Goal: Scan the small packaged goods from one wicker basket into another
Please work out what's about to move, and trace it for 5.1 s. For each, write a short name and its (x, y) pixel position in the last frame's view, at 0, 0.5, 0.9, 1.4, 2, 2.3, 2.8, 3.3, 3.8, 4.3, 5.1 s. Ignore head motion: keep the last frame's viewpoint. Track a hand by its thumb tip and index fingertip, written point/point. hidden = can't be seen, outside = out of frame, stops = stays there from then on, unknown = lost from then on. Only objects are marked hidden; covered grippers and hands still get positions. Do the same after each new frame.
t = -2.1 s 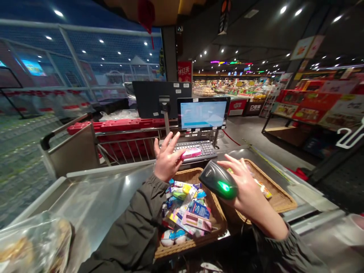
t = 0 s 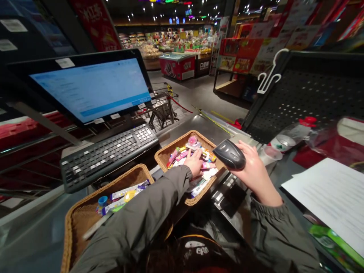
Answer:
black handheld barcode scanner: (229, 155) (233, 152) (218, 154) (160, 175) (99, 217) (97, 221) (118, 210) (126, 213) (126, 233) (193, 171) (223, 158)
pink striped candy pack: hidden (206, 163) (186, 146) (85, 174) outside outside (38, 200) (96, 224) (108, 257) hidden hidden
left hand: (203, 173)/(202, 164) (203, 165)/(201, 161) (179, 151)/(179, 144) (89, 175)/(82, 162) (8, 203)/outside (9, 204)/outside (52, 202)/(44, 188) (90, 233)/(89, 220) (98, 267)/(102, 247) (155, 193)/(155, 180) (197, 168)/(194, 163)
right hand: (227, 164)/(228, 153) (232, 160)/(232, 151) (216, 163)/(216, 151) (160, 189)/(156, 170) (104, 235)/(95, 215) (103, 237)/(85, 217) (123, 226)/(112, 207) (135, 224)/(121, 212) (135, 240)/(125, 230) (194, 182)/(191, 169) (221, 166)/(221, 155)

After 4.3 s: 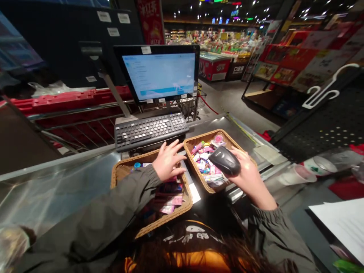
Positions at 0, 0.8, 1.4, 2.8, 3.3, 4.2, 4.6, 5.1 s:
black handheld barcode scanner: (225, 161) (254, 158) (242, 159) (179, 172) (180, 174) (208, 160) (237, 156) (242, 152)
slim pink and orange candy box: hidden (220, 153) (212, 146) (148, 160) (156, 186) (147, 197) hidden hidden
left hand: (185, 170)/(185, 160) (216, 164)/(215, 159) (199, 148)/(202, 142) (136, 167)/(135, 162) (145, 191)/(144, 185) (141, 193)/(144, 181) (202, 166)/(197, 161) (205, 164)/(204, 161)
right hand: (223, 170)/(222, 158) (250, 165)/(252, 155) (239, 167)/(240, 155) (181, 182)/(178, 170) (184, 185)/(179, 172) (209, 170)/(208, 157) (236, 164)/(237, 154) (239, 160)/(240, 152)

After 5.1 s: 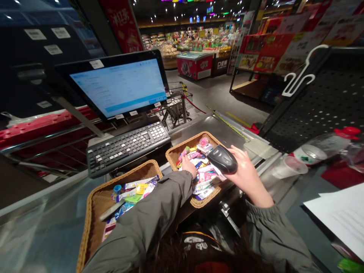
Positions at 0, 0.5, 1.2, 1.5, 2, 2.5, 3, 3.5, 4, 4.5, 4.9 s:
black handheld barcode scanner: (222, 159) (223, 160) (182, 183) (161, 196) (145, 207) (145, 203) (160, 192) (216, 167) (231, 162) (233, 160) (230, 165)
thin silvery candy stick pack: (185, 155) (190, 152) (156, 161) (143, 170) (128, 178) (125, 193) (123, 209) stops
white stick pack with blue end: hidden hidden hidden hidden hidden hidden hidden hidden hidden (202, 162) (191, 147)
left hand: (194, 172)/(193, 169) (183, 164)/(185, 163) (146, 171)/(141, 174) (130, 181)/(124, 185) (112, 191)/(108, 195) (111, 197)/(114, 202) (110, 219)/(111, 218) (177, 187)/(177, 185) unknown
right hand: (221, 169)/(221, 159) (223, 170)/(223, 159) (185, 192)/(180, 176) (166, 206)/(158, 190) (151, 218)/(143, 205) (149, 216)/(144, 200) (164, 202)/(158, 185) (214, 179)/(214, 167) (230, 172)/(230, 162) (230, 170)/(232, 158) (226, 175)/(227, 163)

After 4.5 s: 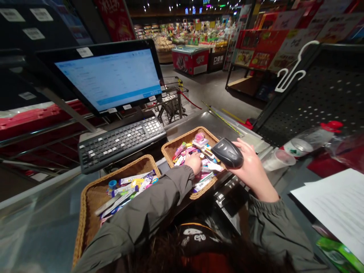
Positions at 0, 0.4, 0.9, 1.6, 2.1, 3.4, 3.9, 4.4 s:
black handheld barcode scanner: (227, 153) (224, 157) (161, 190) (131, 209) (133, 211) (226, 162) (225, 156) (229, 153)
white stick pack with blue end: (198, 157) (185, 142) (125, 163) (99, 182) (120, 196) (133, 180) stops
left hand: (202, 166)/(203, 167) (168, 146)/(169, 150) (72, 189)/(84, 193) (37, 218)/(52, 221) (86, 227)/(88, 234) (194, 186)/(193, 181) (199, 181)/(200, 179) (192, 154)/(192, 157)
right hand: (225, 163)/(226, 151) (221, 167)/(222, 155) (166, 199)/(159, 185) (139, 219)/(126, 207) (139, 223)/(130, 209) (223, 172)/(225, 161) (223, 166)/(224, 156) (225, 162)/(227, 153)

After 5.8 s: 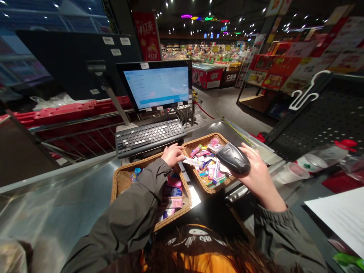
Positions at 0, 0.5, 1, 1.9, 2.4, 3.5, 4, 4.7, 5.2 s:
black handheld barcode scanner: (233, 159) (240, 159) (263, 162) (253, 159) (210, 167) (187, 178) (226, 162) (255, 157) (255, 154)
small white candy packet: (191, 162) (200, 151) hidden hidden hidden hidden hidden hidden hidden
long white candy pack with barcode: hidden hidden hidden (219, 156) (179, 148) (157, 215) stops
left hand: (185, 158)/(184, 160) (203, 143)/(203, 147) (219, 166)/(221, 159) (213, 151)/(212, 151) (164, 153)/(162, 150) (140, 198)/(141, 185) (170, 184)/(171, 174) (225, 171)/(224, 165) (222, 173)/(221, 165)
right hand: (231, 168)/(231, 158) (236, 167)/(238, 156) (259, 169)/(260, 160) (250, 165)/(252, 157) (212, 176)/(209, 166) (190, 188)/(185, 175) (223, 171)/(225, 161) (252, 164)/(254, 156) (251, 161)/(253, 155)

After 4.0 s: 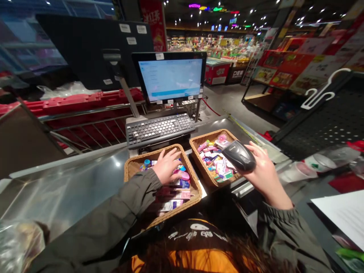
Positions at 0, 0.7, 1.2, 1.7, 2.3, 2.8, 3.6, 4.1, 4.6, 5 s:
black handheld barcode scanner: (239, 156) (267, 153) (266, 151) (262, 152) (262, 155) (265, 157) (237, 153) (204, 158) (190, 163) (200, 162)
pale wrapped lollipop: hidden hidden hidden hidden hidden (228, 159) (212, 132) (176, 138) (159, 149) (159, 164)
left hand: (180, 176)/(181, 166) (232, 166)/(231, 160) (228, 168)/(228, 161) (225, 150)/(224, 149) (229, 172)/(227, 163) (232, 166)/(232, 162) (204, 133)/(204, 133) (164, 144)/(170, 139) (149, 153)/(153, 151) (151, 170)/(153, 166)
right hand: (235, 165)/(238, 155) (263, 159)/(265, 152) (262, 157)/(264, 151) (257, 158)/(260, 150) (258, 162)/(260, 153) (261, 164)/(264, 155) (238, 161)/(236, 151) (206, 166)/(202, 154) (195, 172)/(189, 161) (203, 172)/(199, 159)

